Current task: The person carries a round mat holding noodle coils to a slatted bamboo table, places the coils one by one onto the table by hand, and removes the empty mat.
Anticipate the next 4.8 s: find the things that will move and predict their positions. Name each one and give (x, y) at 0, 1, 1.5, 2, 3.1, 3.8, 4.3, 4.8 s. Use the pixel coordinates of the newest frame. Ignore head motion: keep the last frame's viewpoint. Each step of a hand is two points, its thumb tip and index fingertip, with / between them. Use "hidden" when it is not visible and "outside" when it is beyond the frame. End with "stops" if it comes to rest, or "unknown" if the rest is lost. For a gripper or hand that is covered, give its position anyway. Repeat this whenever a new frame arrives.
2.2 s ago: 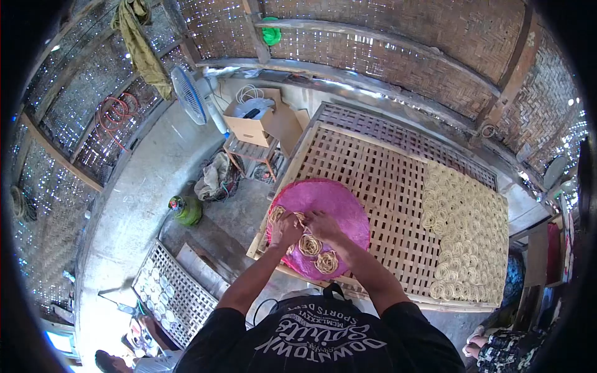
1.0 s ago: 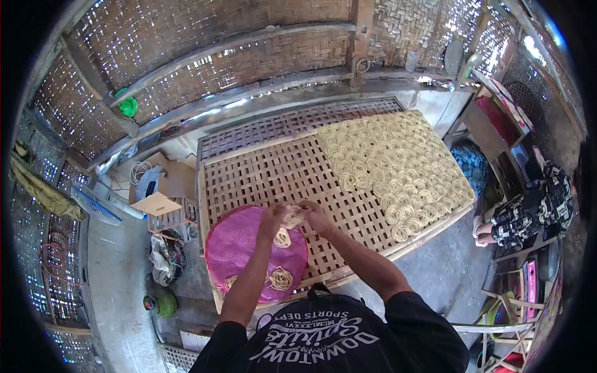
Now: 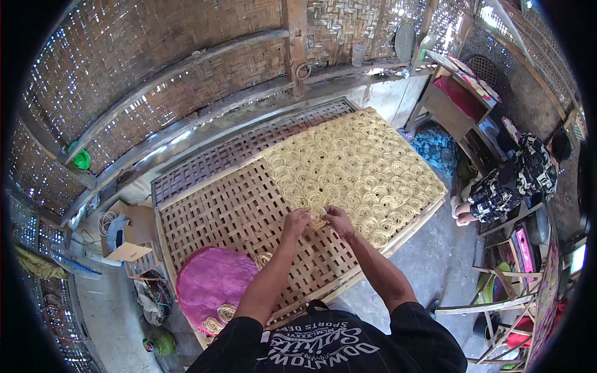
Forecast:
noodle coil: (264, 260) (265, 261) (272, 261) (302, 227) hidden hidden hidden hidden
noodle coil: (253, 315) (253, 315) (253, 315) (253, 315) (253, 315) (244, 314) (256, 278) (326, 234)
left hand: (311, 216)/(309, 212) (261, 257)/(256, 251) (269, 262)/(262, 253) (297, 231)/(295, 225) (232, 307)/(230, 298) (238, 324)/(235, 315) (250, 279)/(249, 275) (319, 236)/(319, 234)
right hand: (321, 216)/(319, 214) (296, 248)/(295, 242) (279, 259)/(282, 257) (303, 225)/(301, 222) (256, 300)/(252, 292) (251, 319)/(248, 312) (259, 273)/(257, 272) (329, 232)/(332, 225)

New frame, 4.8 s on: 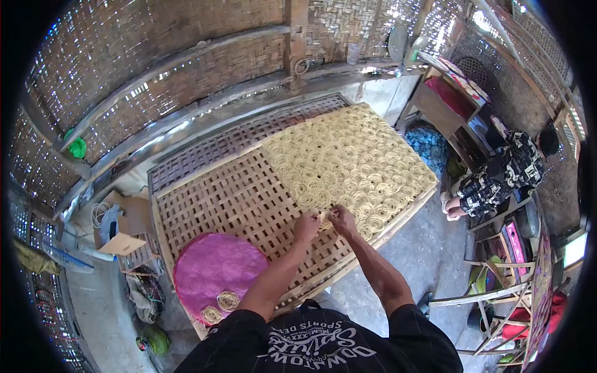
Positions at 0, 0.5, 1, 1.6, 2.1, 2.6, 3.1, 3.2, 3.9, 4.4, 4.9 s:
noodle coil: (325, 219) (329, 207) hidden hidden hidden hidden hidden hidden hidden hidden hidden
noodle coil: (228, 300) (228, 300) (228, 300) (225, 303) (223, 301) (224, 301) (235, 276) (250, 262) (314, 212) stops
left hand: (319, 219)/(319, 218) (325, 206)/(319, 208) (224, 296)/(223, 289) (229, 313)/(227, 306) (224, 311)/(221, 304) (223, 304)/(220, 300) (226, 274)/(226, 267) (242, 263)/(240, 256) (307, 210)/(306, 206) (269, 259)/(261, 255) (219, 308)/(215, 305)
right hand: (328, 215)/(331, 209) (334, 203)/(337, 198) (252, 282)/(247, 274) (236, 305)/(231, 300) (235, 311)/(229, 305) (231, 306)/(227, 298) (238, 273)/(237, 268) (253, 258)/(250, 254) (318, 210)/(322, 204) (309, 218)/(312, 209) (265, 258)/(266, 247)

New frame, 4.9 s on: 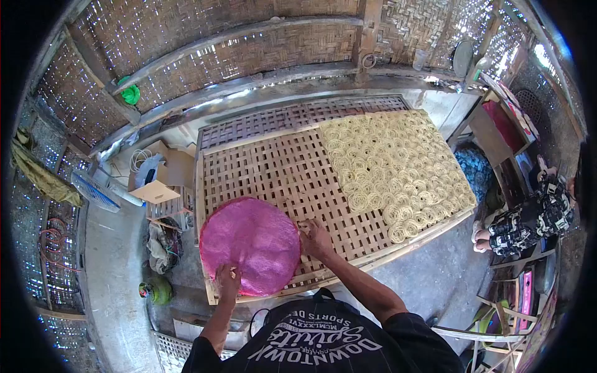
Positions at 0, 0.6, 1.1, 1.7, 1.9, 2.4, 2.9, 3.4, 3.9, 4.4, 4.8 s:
purple round mat: (250, 246) (250, 246) (250, 246) (250, 246) (250, 246) (250, 246) (242, 243) (244, 243) (236, 237) (193, 218) (162, 196)
noodle coil: (227, 273) (199, 262) (331, 227) (377, 213) (377, 210) (376, 214) stops
noodle coil: hidden hidden hidden hidden hidden hidden hidden hidden hidden (213, 255) (187, 234)
left hand: (237, 272)/(234, 268) (207, 256)/(201, 256) (324, 223)/(322, 213) (373, 211)/(370, 210) (371, 212)/(367, 207) (295, 251)/(289, 244) (270, 245)/(270, 244) (267, 242)/(266, 242) (219, 217)/(219, 216) (159, 198)/(161, 197) (133, 186)/(138, 184)
right hand: (299, 233)/(303, 223) (293, 240)/(295, 230) (333, 221)/(330, 218) (380, 209)/(382, 207) (381, 208)/(387, 203) (329, 228)/(332, 220) (287, 245)/(292, 233) (291, 244)/(295, 245) (293, 245)/(297, 245) (294, 244)/(297, 243) (290, 237)/(300, 227)

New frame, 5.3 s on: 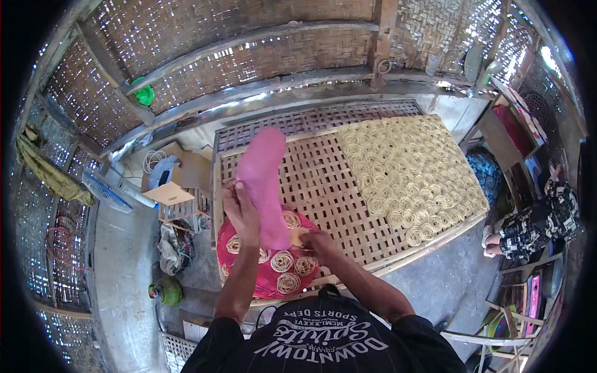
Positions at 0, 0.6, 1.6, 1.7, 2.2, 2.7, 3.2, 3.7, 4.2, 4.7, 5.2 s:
purple round mat: (264, 185) (273, 166) stops
noodle coil: (298, 237) (380, 225) (382, 220) stops
noodle coil: (307, 241) (307, 241) (307, 241) (307, 241) (310, 241) (346, 253) (394, 234) (397, 233) (401, 231) stops
noodle coil: (305, 266) (305, 266) (305, 266) (305, 266) (305, 266) (305, 266) (305, 266) (313, 261) (381, 247) (405, 245) (408, 242)
left hand: (239, 185)/(241, 183) (268, 180)/(250, 170) (309, 232)/(303, 228) (309, 233)/(303, 228) (309, 240)/(307, 235) (352, 259)/(353, 247) (305, 266)/(306, 255) (320, 265)/(320, 252) (331, 245)/(327, 226) (286, 230)/(280, 221) (297, 217)/(296, 209)
right hand: (302, 236)/(299, 235) (383, 226)/(384, 221) (383, 222)/(388, 215) (363, 234)/(367, 226) (320, 262)/(319, 254) (344, 247)/(343, 241) (398, 231)/(398, 225) (394, 233)/(401, 228) (388, 244)/(388, 240) (406, 243)/(412, 237) (382, 239)/(387, 234)

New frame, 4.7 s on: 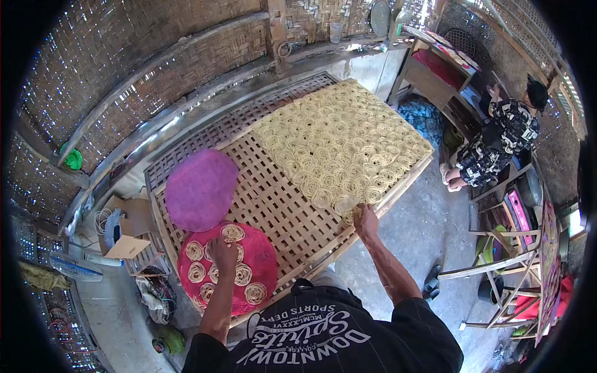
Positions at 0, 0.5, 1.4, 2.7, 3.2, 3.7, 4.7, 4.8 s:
purple round mat: (201, 189) (201, 189) (201, 189) (201, 189) (201, 189) (201, 189) (205, 191) (217, 194)
noodle coil: (232, 233) (231, 227) (329, 212) hidden hidden hidden hidden hidden
noodle coil: (236, 253) (236, 253) (236, 253) (335, 225) (339, 223) (333, 226) hidden hidden
noodle coil: (256, 293) (256, 293) (256, 293) (256, 293) (256, 298) (248, 277) (278, 162) (276, 152)
left hand: (232, 243)/(223, 237) (235, 228)/(231, 220) (229, 260)/(224, 249) (258, 289)/(258, 275) (255, 299)/(256, 289) (248, 275)/(247, 270) (225, 207)/(221, 205) (238, 207)/(234, 203)
right hand: (354, 213)/(358, 206) (326, 219)/(330, 212) (329, 210)/(334, 205) (337, 223)/(338, 215) (342, 218)/(347, 211) (269, 247)/(273, 254) (276, 158)/(276, 157) (275, 148)/(275, 148)

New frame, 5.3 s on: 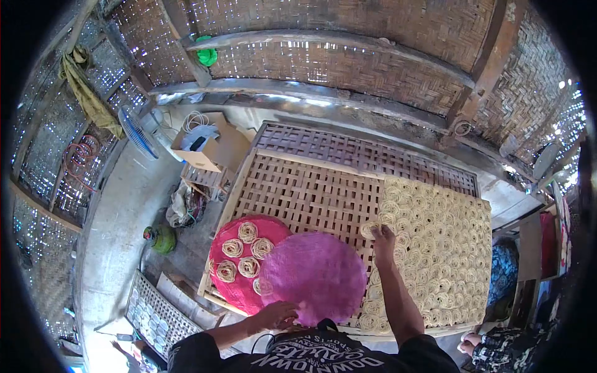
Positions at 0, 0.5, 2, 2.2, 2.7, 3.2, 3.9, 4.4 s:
red round mat: (252, 263) (252, 263) (252, 263) (252, 263) (253, 265) (252, 265) (253, 265) (190, 221)
noodle coil: (371, 230) (355, 210) hidden hidden hidden hidden hidden hidden
noodle coil: (247, 232) (247, 232) (247, 232) (247, 232) (247, 232) (248, 232) (243, 235) (192, 185)
noodle coil: (262, 248) (262, 248) (262, 248) (262, 248) (263, 249) (262, 249) (260, 249) (199, 212)
noodle coil: (232, 247) (232, 247) (232, 247) (232, 247) (231, 248) (231, 248) (229, 252) (170, 200)
noodle coil: (248, 267) (248, 267) (248, 267) (248, 267) (249, 266) (248, 267) (248, 269) (179, 226)
noodle coil: (226, 271) (226, 271) (226, 271) (226, 271) (225, 271) (225, 271) (226, 275) (160, 230)
noodle coil: (263, 285) (263, 285) (263, 285) (263, 285) (261, 287) (260, 287) (260, 287) (185, 249)
left hand: (293, 323)/(298, 315) (346, 217)/(337, 207) (224, 288)/(207, 290) (232, 292)/(215, 287) (226, 282)/(215, 281) (219, 275)/(204, 272) (219, 276)/(213, 273) (150, 237)/(144, 234)
right hand: (373, 228)/(373, 224) (359, 209)/(358, 205) (283, 233)/(288, 218) (271, 232)/(277, 216) (268, 232)/(273, 217) (269, 234)/(271, 223) (261, 235)/(263, 221) (213, 199)/(214, 187)

